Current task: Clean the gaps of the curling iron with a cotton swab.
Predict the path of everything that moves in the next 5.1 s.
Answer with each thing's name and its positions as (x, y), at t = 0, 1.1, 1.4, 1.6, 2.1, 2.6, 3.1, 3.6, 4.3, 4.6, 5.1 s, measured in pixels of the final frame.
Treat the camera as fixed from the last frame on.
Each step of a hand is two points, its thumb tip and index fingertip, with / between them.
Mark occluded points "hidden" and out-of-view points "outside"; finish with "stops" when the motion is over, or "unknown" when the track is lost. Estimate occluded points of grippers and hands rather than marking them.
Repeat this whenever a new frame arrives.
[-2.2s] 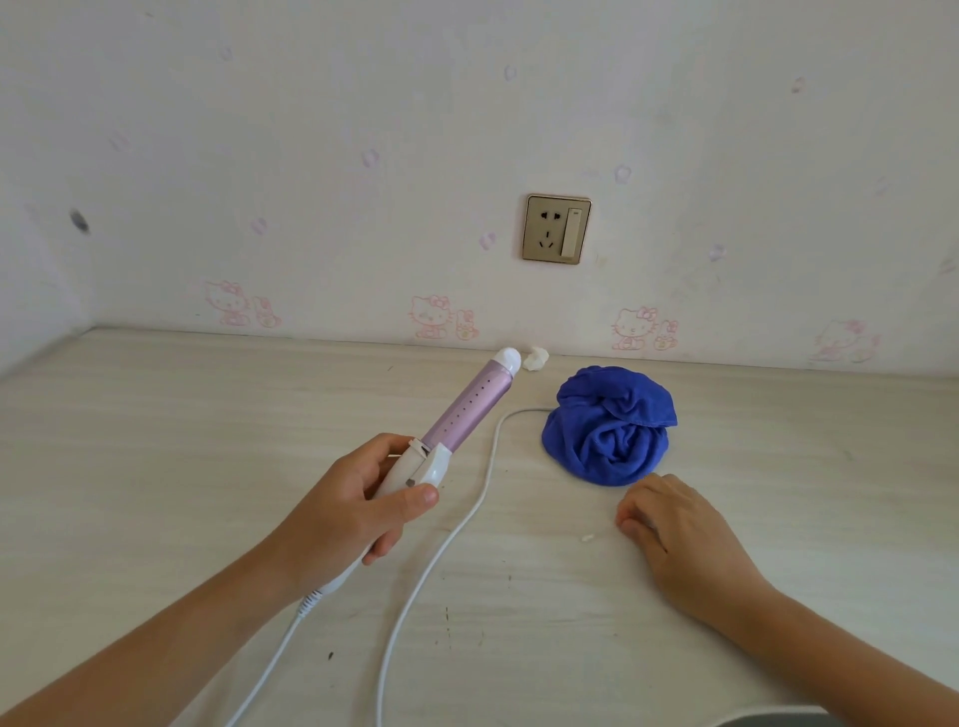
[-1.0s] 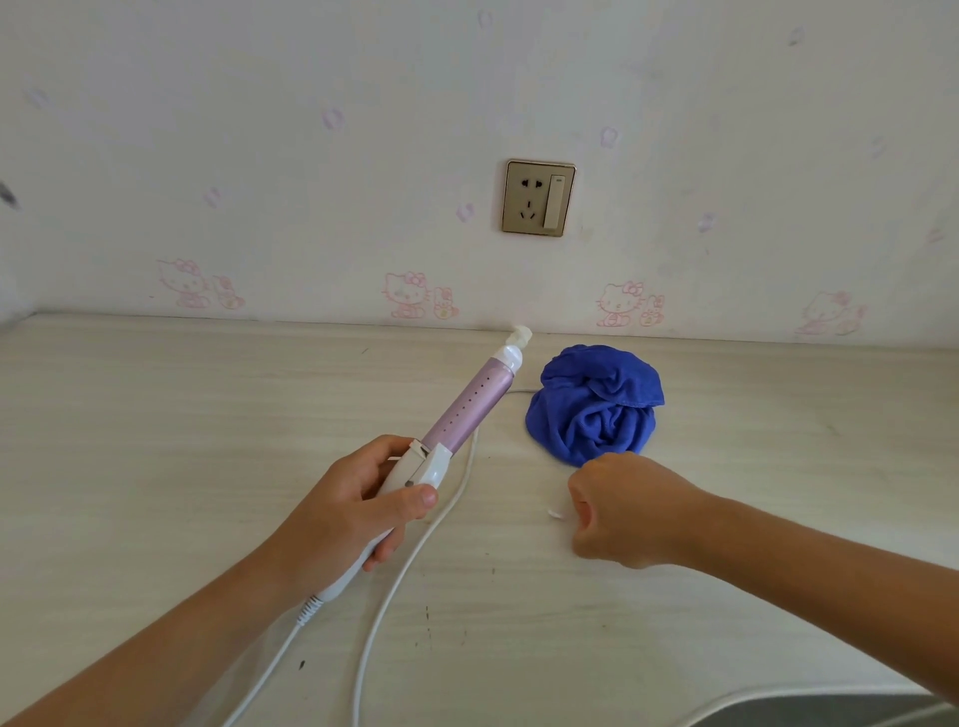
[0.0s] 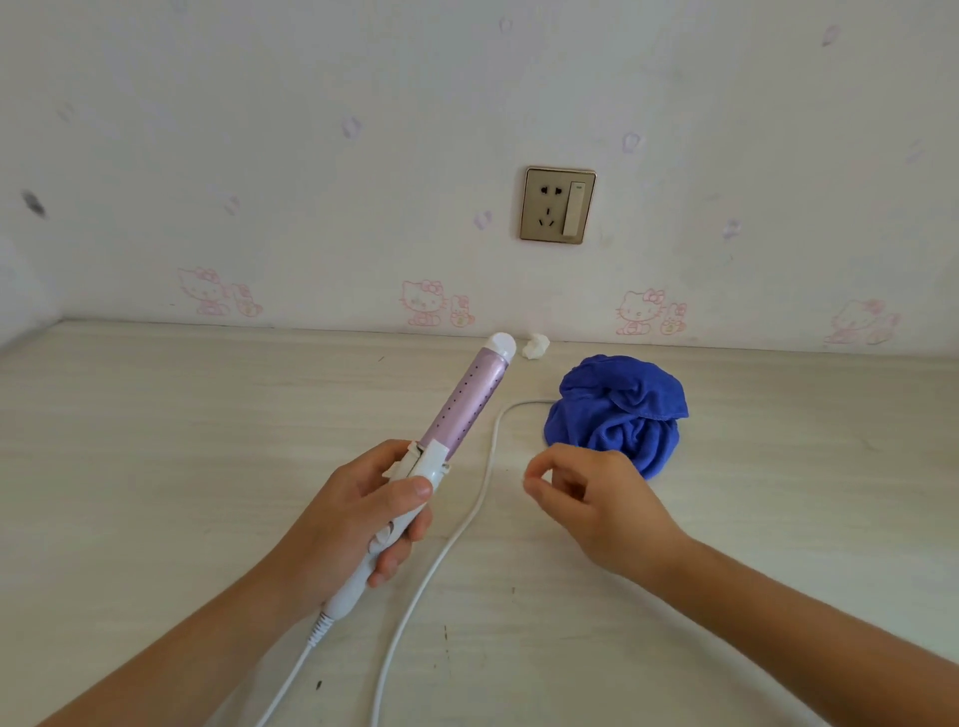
pink and white curling iron with cord: (427, 456) (427, 459) (421, 449) (442, 443) (439, 436) (440, 440) (443, 442) (440, 441) (432, 436) stops
cotton swab: hidden (510, 395) (462, 445) (504, 407) (498, 403) (514, 381) (525, 375) (503, 403) (480, 425) (461, 442) (467, 441)
left hand: (428, 489)/(441, 478) (423, 475)/(440, 486) (417, 463)/(440, 479) (441, 457)/(446, 479) (440, 454)/(446, 479) (438, 452)/(452, 474) (443, 455)/(453, 479) (432, 449)/(455, 471) (423, 442)/(451, 465) (422, 440)/(449, 470) (415, 444)/(449, 476)
right hand: (530, 481)/(532, 492) (496, 394)/(499, 404) (454, 442)/(457, 449) (491, 406)/(493, 414) (490, 406)/(490, 413) (506, 382)/(504, 390) (517, 377)/(515, 385) (495, 406)/(494, 413) (470, 430)/(471, 436) (463, 443)/(463, 447) (463, 442)/(463, 448)

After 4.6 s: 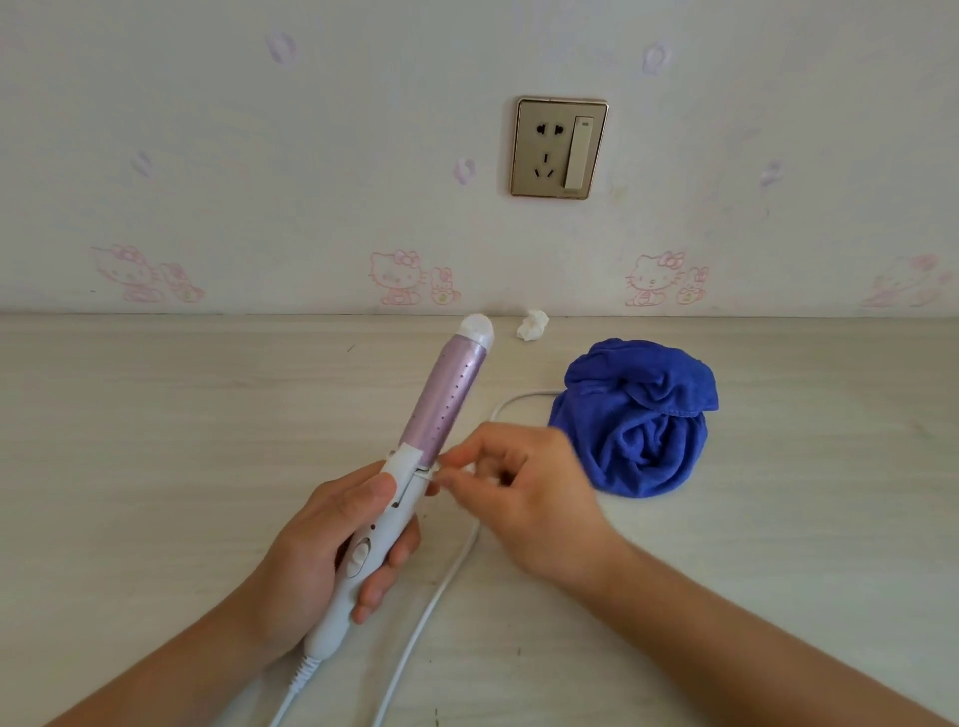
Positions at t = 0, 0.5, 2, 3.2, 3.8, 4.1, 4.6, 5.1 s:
pink and white curling iron with cord: (406, 466) (404, 465) (416, 460) (347, 406) (354, 407) (379, 423) (427, 451) (435, 459)
cotton swab: (447, 471) (453, 470) (493, 419) (512, 395) (510, 397) (514, 394) (531, 383) (499, 420)
left hand: (393, 481)/(433, 503) (384, 483)/(434, 510) (392, 474)/(445, 496) (319, 403)/(387, 438) (318, 397)/(387, 454) (341, 408)/(429, 448) (399, 470)/(436, 486) (422, 472)/(446, 493)
right hand: (449, 466)/(449, 472) (449, 466)/(450, 474) (491, 415)/(491, 424) (513, 397)/(511, 401) (510, 401)/(508, 406) (513, 395)/(513, 404) (524, 388)/(525, 398) (495, 417)/(496, 429)

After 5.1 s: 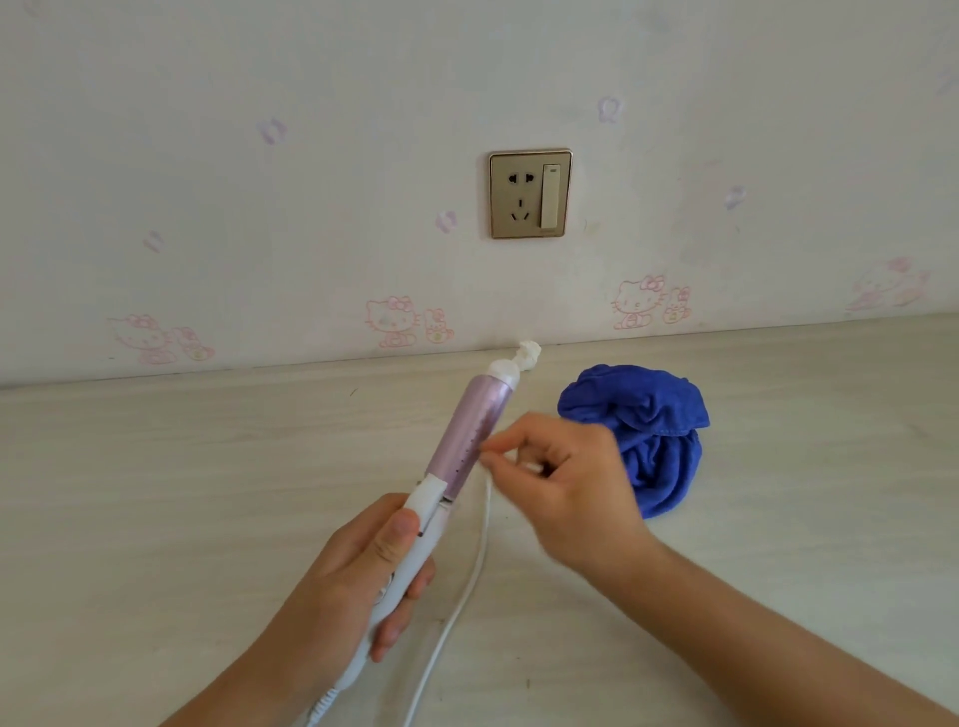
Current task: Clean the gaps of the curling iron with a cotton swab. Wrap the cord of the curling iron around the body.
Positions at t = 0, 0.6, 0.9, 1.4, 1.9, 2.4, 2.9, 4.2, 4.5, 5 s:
pink and white curling iron with cord: (432, 498) (433, 505) (419, 499) (430, 499) (415, 497) (424, 501) (428, 527) (389, 519) (429, 577) (386, 539)
cotton swab: (491, 454) (523, 413) (487, 460) (523, 419) (471, 478) (501, 445) (577, 526) outside stops
left hand: (418, 511)/(446, 529) (403, 510)/(437, 550) (399, 502)/(448, 537) (412, 498)/(463, 544) (387, 494)/(450, 541) (389, 501)/(455, 552) (391, 523)/(438, 558) (359, 574)/(418, 535) (424, 711)/(417, 601) (325, 627)/(383, 526)
right hand: (487, 452)/(488, 463) (524, 413)/(521, 421) (481, 457)/(483, 470) (519, 421)/(521, 433) (466, 483)/(467, 494) (500, 440)/(501, 456) (580, 498)/(576, 508) outside (512, 630)/(564, 669) (587, 448)/(607, 494)

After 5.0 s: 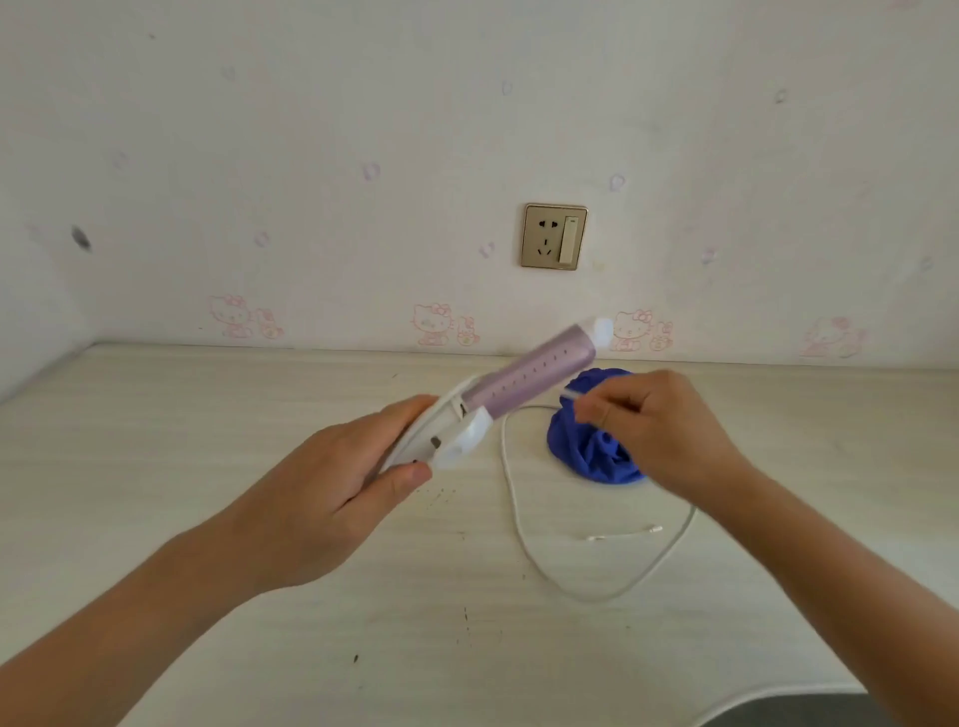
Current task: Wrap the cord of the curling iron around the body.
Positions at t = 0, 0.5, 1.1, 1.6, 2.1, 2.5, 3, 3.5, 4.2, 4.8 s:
pink and white curling iron with cord: (462, 418) (481, 418) (461, 401) (447, 435) (452, 477) (437, 388) (425, 426) (437, 412) (454, 428) (493, 449)
left hand: (423, 461)/(459, 412) (457, 451)/(484, 412) (420, 438)/(462, 387) (396, 465)/(437, 431) (408, 496)/(451, 457) (399, 417)/(437, 376) (385, 454)/(425, 434) (399, 426)/(440, 398) (419, 450)/(457, 418) (471, 501)/(481, 467)
right hand: (582, 403)/(592, 433) (485, 444)/(509, 471) (495, 465)/(518, 510) (551, 398)/(569, 417) (524, 372)/(551, 388) (476, 437)/(522, 466) (530, 371)/(544, 414) (530, 358)/(546, 379) (537, 450)/(552, 474) (512, 457)/(483, 445)

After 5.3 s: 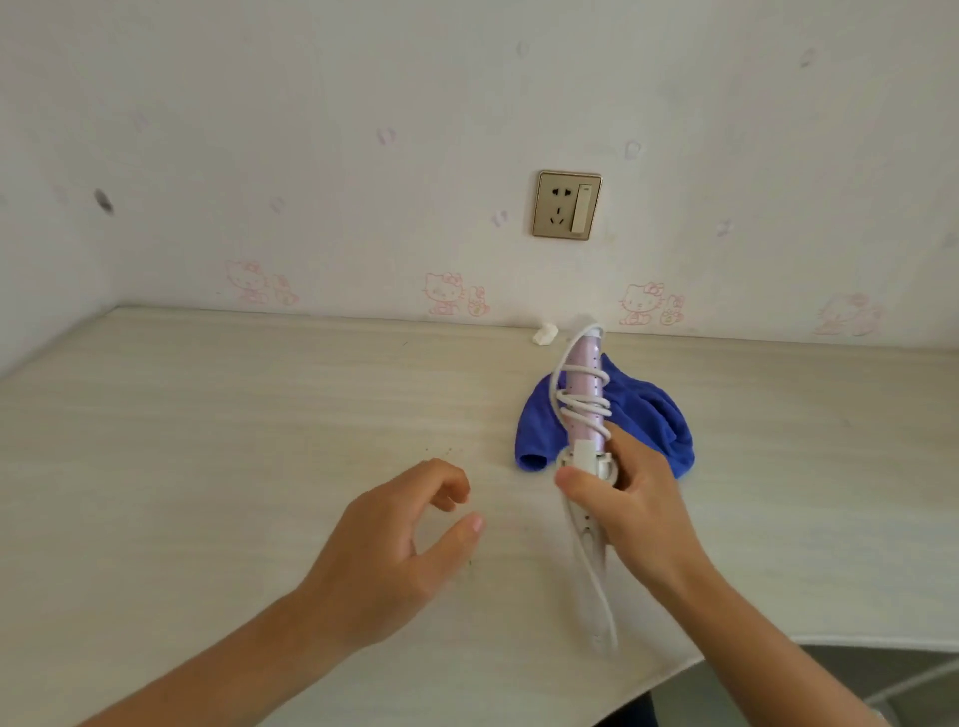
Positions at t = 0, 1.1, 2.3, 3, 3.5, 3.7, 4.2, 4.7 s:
pink and white curling iron with cord: (587, 457) (649, 532) outside hidden hidden hidden hidden hidden
left hand: (476, 518)/(468, 502) (492, 638)/(458, 540) outside outside unknown
right hand: (562, 477)/(580, 478) (620, 551)/(627, 522) outside unknown

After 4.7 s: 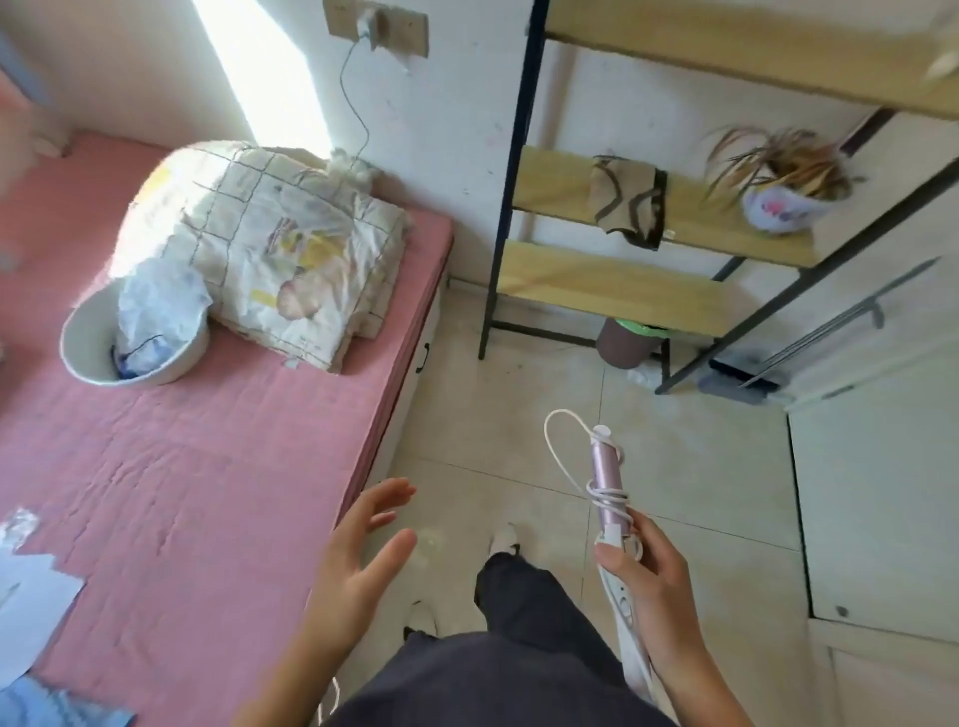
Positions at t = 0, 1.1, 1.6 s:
pink and white curling iron with cord: (616, 535) (742, 139) outside
left hand: (410, 525)/(411, 482) (643, 85)/(639, 85) (653, 21)/(636, 20)
right hand: (599, 553)/(597, 516) (731, 145)/(726, 133) (748, 19)/outside

